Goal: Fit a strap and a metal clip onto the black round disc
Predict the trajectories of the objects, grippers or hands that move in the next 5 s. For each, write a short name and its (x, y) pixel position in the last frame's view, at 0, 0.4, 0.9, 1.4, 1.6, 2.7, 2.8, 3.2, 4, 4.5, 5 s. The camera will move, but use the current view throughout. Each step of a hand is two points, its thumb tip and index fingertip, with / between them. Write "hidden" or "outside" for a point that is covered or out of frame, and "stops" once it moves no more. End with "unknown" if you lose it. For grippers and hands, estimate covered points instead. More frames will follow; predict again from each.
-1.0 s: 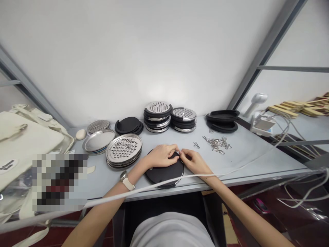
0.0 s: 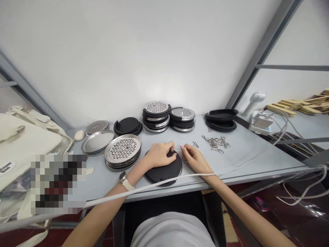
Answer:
right hand: (182, 147)/(186, 156) (179, 152)/(183, 159) (179, 151)/(183, 159) (179, 153)/(181, 161) (179, 154)/(182, 161) (179, 154)/(182, 161) (179, 154)/(182, 161) (178, 153)/(183, 161) (178, 153)/(182, 159) (180, 149)/(180, 155) (180, 150)/(181, 157)

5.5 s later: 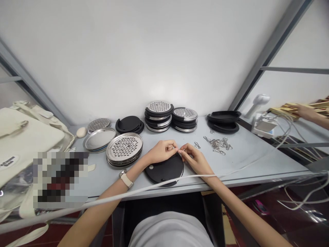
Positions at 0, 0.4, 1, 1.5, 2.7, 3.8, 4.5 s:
left hand: (178, 149)/(176, 153) (179, 150)/(176, 153) (178, 151)/(173, 150) (177, 156)/(172, 157) stops
right hand: (180, 151)/(181, 153) (180, 151)/(182, 156) (181, 150)/(186, 159) (180, 153)/(184, 160) (180, 152)/(184, 160) (181, 153)/(187, 160) (181, 153)/(183, 160)

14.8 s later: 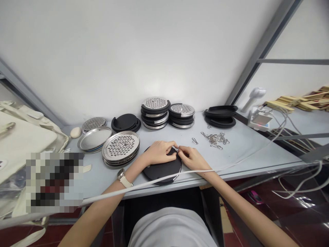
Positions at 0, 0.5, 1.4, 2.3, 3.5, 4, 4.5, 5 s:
left hand: (175, 154)/(178, 150) (175, 154)/(176, 151) (175, 154)/(176, 150) (175, 154)/(173, 151) (172, 153)/(173, 151) (174, 154)/(171, 153) stops

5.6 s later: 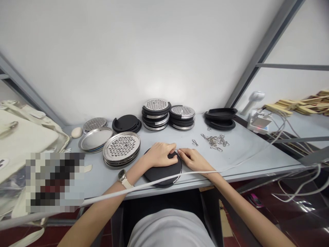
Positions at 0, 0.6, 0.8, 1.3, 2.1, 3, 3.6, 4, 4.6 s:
right hand: (179, 151)/(180, 160) (178, 151)/(181, 161) (179, 151)/(181, 161) (179, 152)/(181, 161) (179, 152)/(181, 161) (179, 152)/(182, 162) (179, 153)/(182, 161) (179, 153)/(183, 159) (181, 150)/(178, 152)

